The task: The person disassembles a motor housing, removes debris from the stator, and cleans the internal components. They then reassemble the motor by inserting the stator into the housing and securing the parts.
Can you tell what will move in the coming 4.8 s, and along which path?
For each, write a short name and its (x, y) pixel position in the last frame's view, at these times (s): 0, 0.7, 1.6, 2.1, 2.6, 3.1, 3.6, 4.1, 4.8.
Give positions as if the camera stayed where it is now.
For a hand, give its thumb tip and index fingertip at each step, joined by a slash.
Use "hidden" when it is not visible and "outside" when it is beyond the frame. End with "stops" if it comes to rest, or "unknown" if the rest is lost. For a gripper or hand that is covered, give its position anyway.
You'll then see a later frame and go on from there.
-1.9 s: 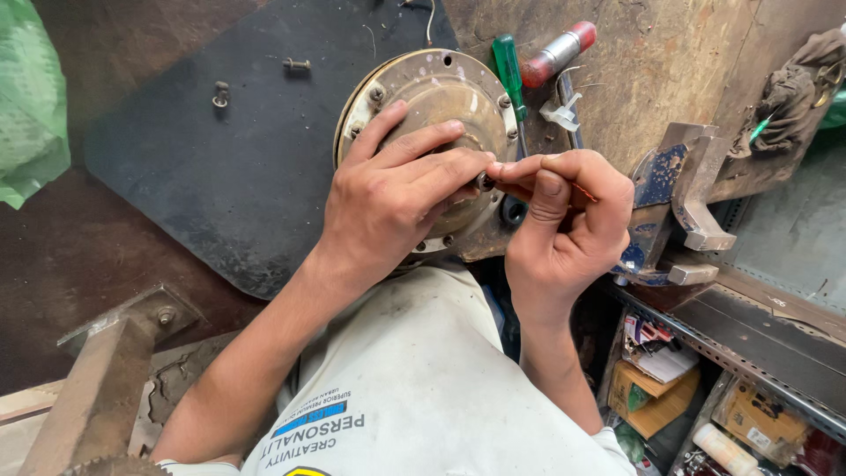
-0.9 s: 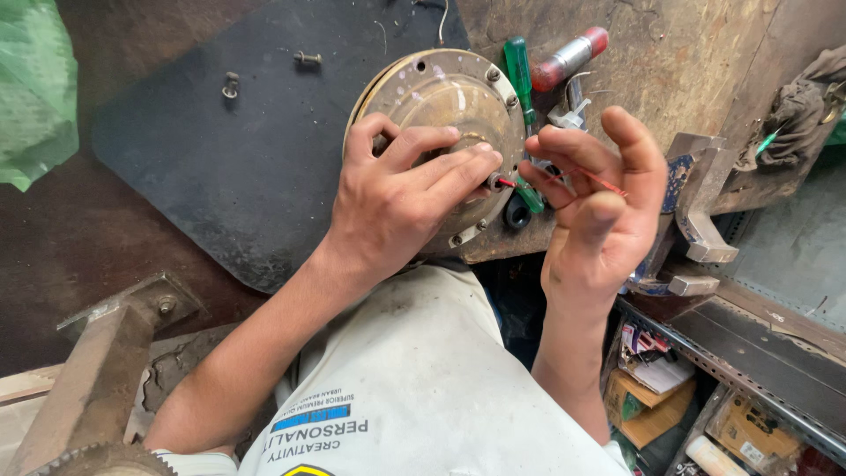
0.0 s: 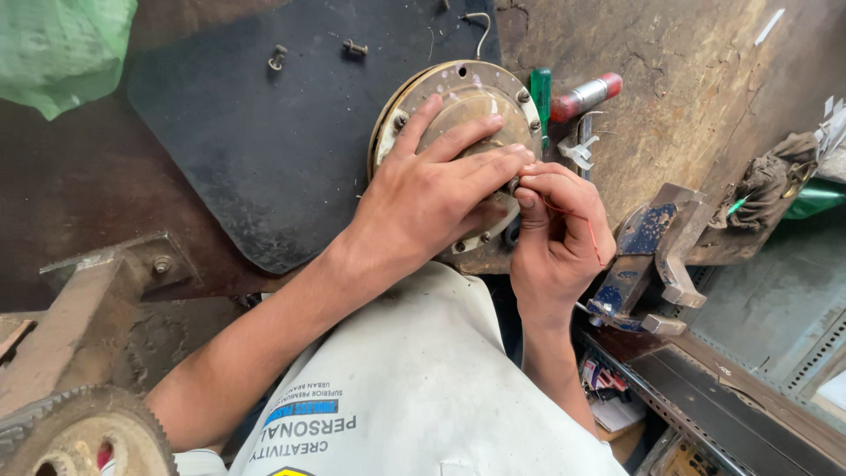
round metal motor cover with rotor ring: (459, 153) (452, 157) (471, 154) (475, 155) (478, 155) (482, 164) (474, 157) (461, 178) (459, 182)
left hand: (495, 211)/(520, 162) (496, 181)/(512, 158) (507, 191)/(524, 175) (510, 196)/(527, 175) (502, 192)/(519, 181) (509, 200)/(530, 180) (510, 177)/(516, 160) (494, 218)/(504, 195) (508, 242)/(518, 206)
right hand: (523, 188)/(531, 184) (531, 199)/(544, 161) (540, 201)/(549, 197) (545, 198)/(552, 196) (542, 203)/(547, 200) (554, 201)/(562, 193) (545, 194)/(556, 185) (524, 234)/(532, 230) (522, 220)/(536, 175)

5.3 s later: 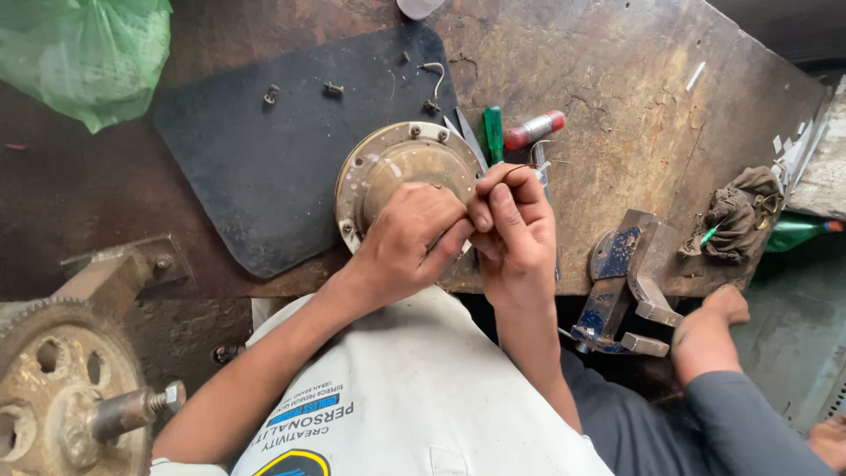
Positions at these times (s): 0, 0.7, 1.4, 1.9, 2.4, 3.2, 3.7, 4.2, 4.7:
round metal motor cover with rotor ring: (412, 189) (409, 189) (427, 205) (407, 189) (419, 183) (425, 155) (501, 175) (582, 287) (570, 283)
left hand: (467, 228)/(463, 225) (475, 219)/(458, 223) (488, 242)/(479, 242) (367, 206)/(322, 147) (432, 231)/(337, 142) (432, 201)/(356, 127) (486, 269)/(439, 160) (517, 362)/(552, 340) (299, 227)/(310, 209)
right hand: (501, 189)/(491, 187) (512, 156)/(506, 144) (545, 104)/(541, 83) (462, 176)/(477, 142) (455, 229)/(487, 154) (456, 207)/(484, 153) (596, 185)/(556, 175) (687, 264)/(638, 280) (649, 268)/(614, 279)

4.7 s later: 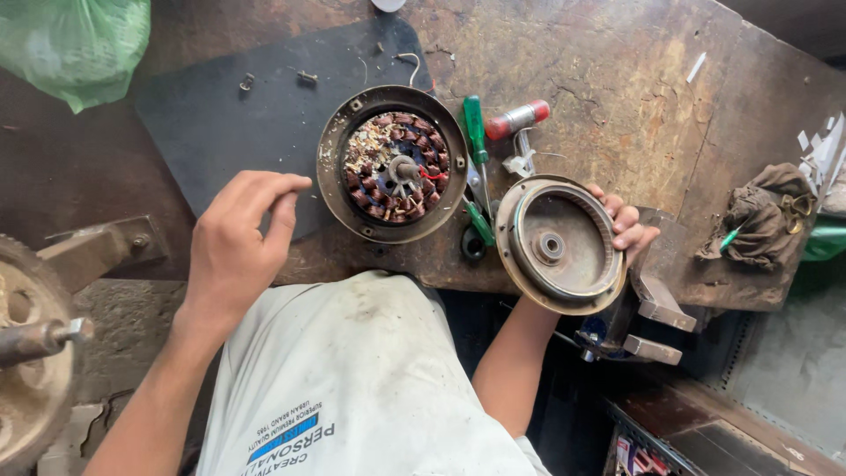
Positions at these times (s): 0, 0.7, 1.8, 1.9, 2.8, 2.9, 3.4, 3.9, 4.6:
round metal motor cover with rotor ring: (560, 245) (615, 203) (591, 205) (587, 208) (556, 181) (563, 168) stops
left hand: (291, 197)/(300, 181) (344, 343)/(352, 321) (359, 318)/(361, 309) (346, 284)/(372, 278) (425, 240)/(445, 234) (419, 238)/(436, 233) (377, 231)/(375, 227) (348, 249)/(355, 250) (465, 224)/(467, 223)
right hand: (649, 231)/(612, 244) (731, 204)/(683, 225) (681, 213)/(657, 196) (682, 220)/(653, 194) (618, 197)/(626, 180) (614, 221)/(619, 203) (546, 301)/(541, 289) (525, 304)/(521, 292) (516, 271)/(508, 254)

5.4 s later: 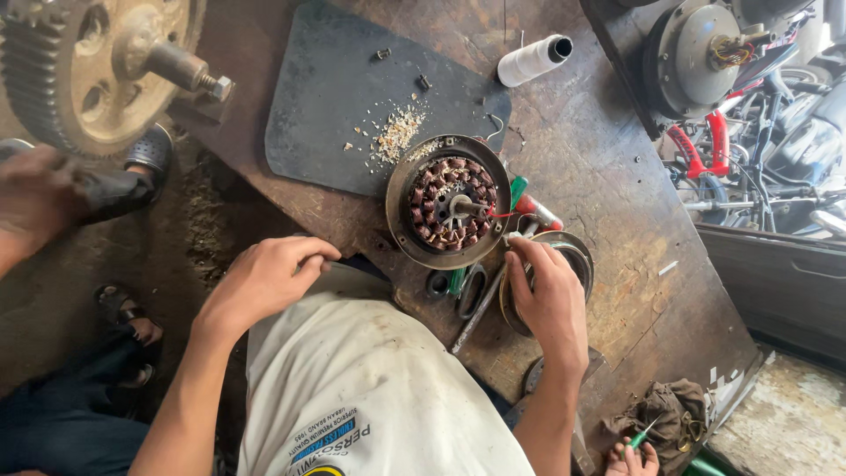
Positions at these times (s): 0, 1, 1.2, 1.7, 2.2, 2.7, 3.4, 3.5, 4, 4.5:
motor housing half with copper-wound stator and shaft: (448, 202) (448, 202) (444, 186) (429, 200) (382, 140) (363, 136) (366, 111) (360, 114) (338, 61) (339, 60)
left hand: (319, 257)/(331, 248) (382, 48)/(395, 25) (403, 93)/(406, 79) (395, 150)/(382, 107) (397, 162)/(386, 91) (394, 138)/(379, 88) (418, 157)/(437, 99) (414, 147)/(433, 102) (354, 54)/(354, 9) (347, 51)/(354, 3)
right hand: (509, 253)/(514, 238) (502, 209)/(505, 181) (458, 202)/(477, 170) (510, 165)/(481, 175) (425, 150)/(393, 141) (402, 150)/(375, 141) (399, 173)/(419, 137) (387, 165)/(404, 122) (344, 95)/(360, 71) (376, 109)/(378, 90)

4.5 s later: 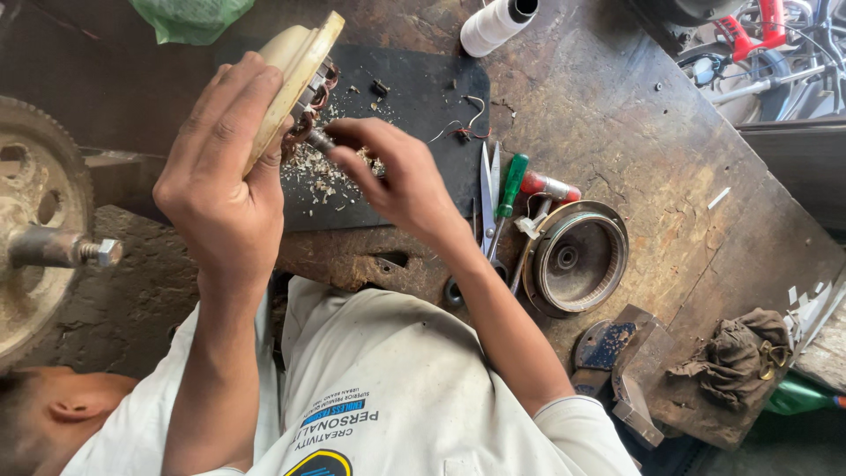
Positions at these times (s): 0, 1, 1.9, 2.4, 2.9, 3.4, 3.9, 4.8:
motor housing half with copper-wound stator and shaft: (293, 95) (277, 85) (381, 193) (439, 180) (477, 190) (469, 188) (483, 251) (561, 289)
left hand: (285, 118)/(272, 72) (275, 110)/(272, 67) (322, 167)/(324, 145) (362, 253)/(379, 259) (351, 206)/(382, 219) (369, 186)/(383, 168) (483, 167)/(496, 164) (478, 370)/(574, 197)
right hand: (342, 152)/(341, 126) (367, 193)/(379, 153) (410, 264)/(450, 182) (454, 183)/(474, 169) (490, 179)/(507, 170) (480, 201)/(500, 185) (560, 310)/(517, 313) outside/(820, 460)

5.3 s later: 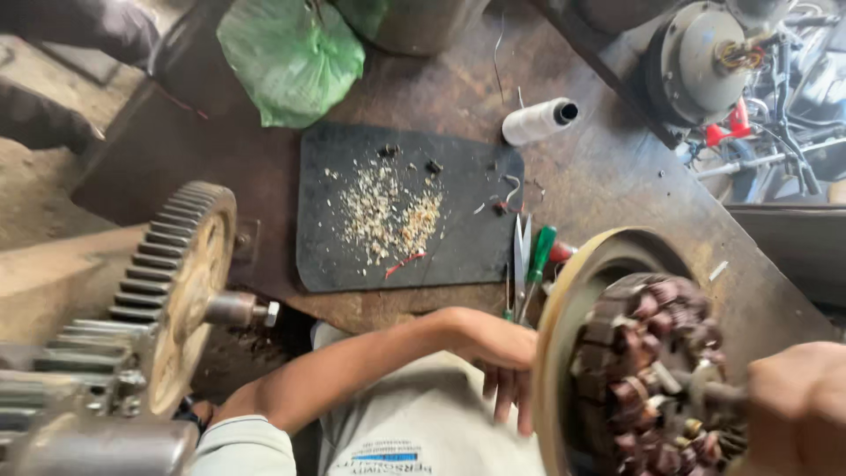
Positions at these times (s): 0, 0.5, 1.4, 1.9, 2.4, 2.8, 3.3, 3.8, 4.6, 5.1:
round metal motor cover with rotor ring: (584, 287) (584, 287) (584, 287) (584, 287) (558, 304) (555, 306) (566, 317) (586, 319) (560, 347) (430, 355)
motor housing half with copper-wound stator and shaft: (632, 364) (620, 310) (437, 249) (426, 247) stops
left hand: (555, 359)/(539, 404) (509, 313)/(527, 346) (402, 241)/(390, 209) (400, 235)/(405, 215) (459, 323)/(469, 305) (463, 358)/(471, 346) (548, 337)/(526, 286) (591, 360)/(569, 290) (525, 374)/(512, 297) (361, 399)/(359, 334)
right hand: outside (833, 412)/(834, 416) (508, 242)/(475, 269) (486, 281)/(521, 236) (549, 311)/(553, 304) (551, 321)/(548, 304) (561, 323)/(561, 309) (566, 323)/(562, 313) (631, 373)/(637, 359) (509, 383)/(463, 342)

